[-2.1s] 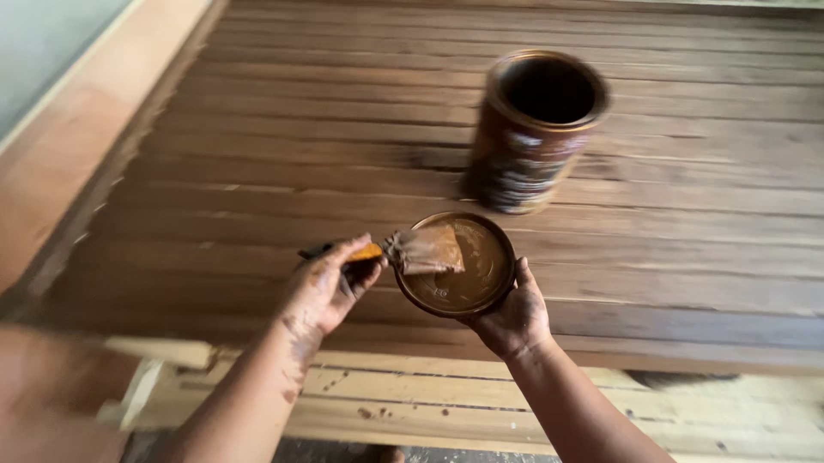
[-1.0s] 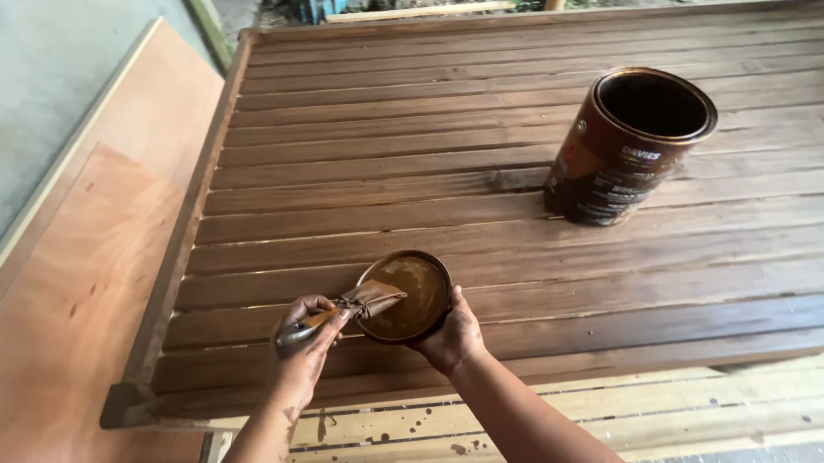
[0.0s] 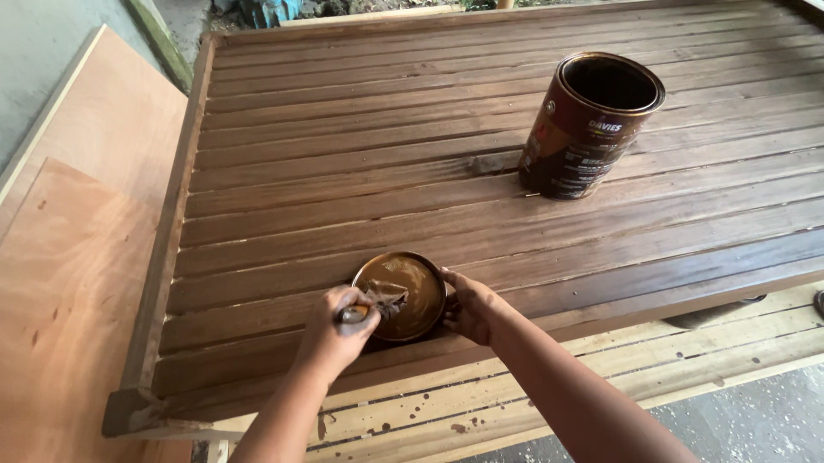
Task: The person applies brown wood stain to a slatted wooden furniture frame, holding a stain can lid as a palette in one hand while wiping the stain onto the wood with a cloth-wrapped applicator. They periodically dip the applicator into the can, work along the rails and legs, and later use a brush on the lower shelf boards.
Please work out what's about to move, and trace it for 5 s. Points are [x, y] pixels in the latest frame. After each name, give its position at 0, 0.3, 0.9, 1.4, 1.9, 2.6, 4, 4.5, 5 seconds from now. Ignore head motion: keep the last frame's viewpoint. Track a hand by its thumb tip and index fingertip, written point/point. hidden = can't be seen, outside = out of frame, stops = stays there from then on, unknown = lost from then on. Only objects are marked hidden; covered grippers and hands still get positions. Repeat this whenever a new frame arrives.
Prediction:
cloth-wrapped brush with orange handle: [369, 305] [355, 298] [383, 289] [399, 293] [385, 270] [340, 316] [377, 328] [329, 417] outside
left hand: [378, 313]/[366, 309] [369, 297]/[362, 292] [380, 299]/[387, 282] [388, 299]/[409, 285] [381, 286]/[396, 276] [337, 326]/[337, 315] [364, 377]/[362, 336] outside/[321, 438] outside
right hand: [443, 268]/[434, 304] [445, 268]/[436, 302] [450, 277]/[446, 290] [476, 284]/[462, 290] [479, 287]/[467, 293] [481, 289]/[470, 293] [395, 332]/[385, 327] [350, 398]/[336, 393] outside

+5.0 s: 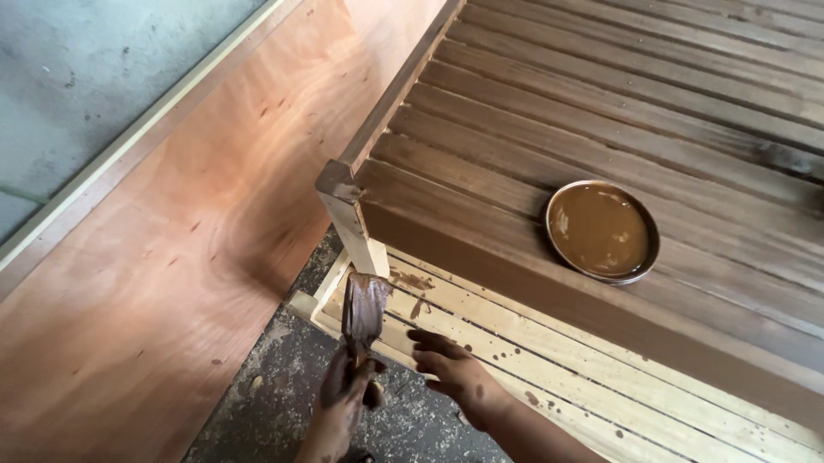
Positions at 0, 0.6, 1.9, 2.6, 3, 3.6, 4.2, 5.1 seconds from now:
cloth-wrapped brush with orange handle: [362, 341] [395, 316] [378, 271] [377, 241] [380, 251] [380, 298] [383, 282] [381, 298]
left hand: [373, 358]/[382, 356] [390, 311]/[403, 322] [388, 274]/[386, 263] [386, 264]/[385, 249] [389, 271]/[388, 261] [387, 301]/[372, 278] [386, 300]/[373, 277] [385, 306]/[379, 285]
right hand: [420, 356]/[411, 334] [441, 346]/[437, 334] [446, 321]/[446, 304] [438, 317]/[434, 302] [441, 318]/[436, 303] [434, 323]/[440, 304] stops

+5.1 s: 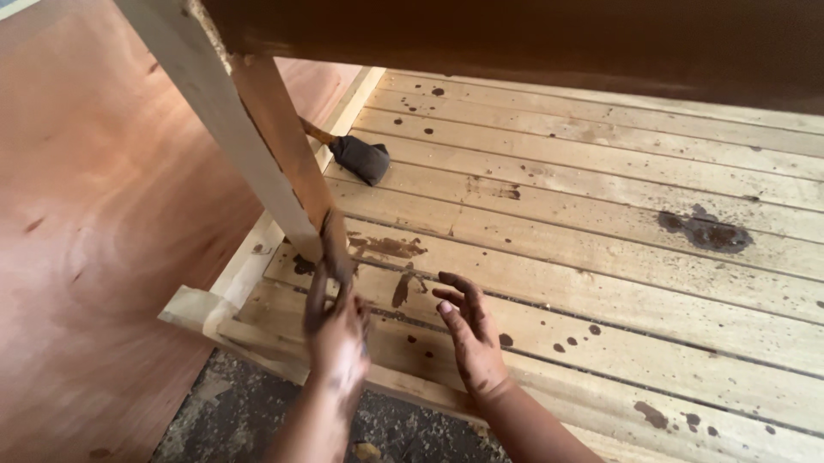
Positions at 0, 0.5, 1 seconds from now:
cloth-wrapped brush with orange handle: [341, 274] [339, 291] [395, 309]
left hand: [350, 285]/[337, 253] [347, 298]/[334, 263] [390, 352]/[386, 299]
right hand: [442, 306]/[445, 277] [440, 307]/[444, 275] [432, 306]/[420, 289]

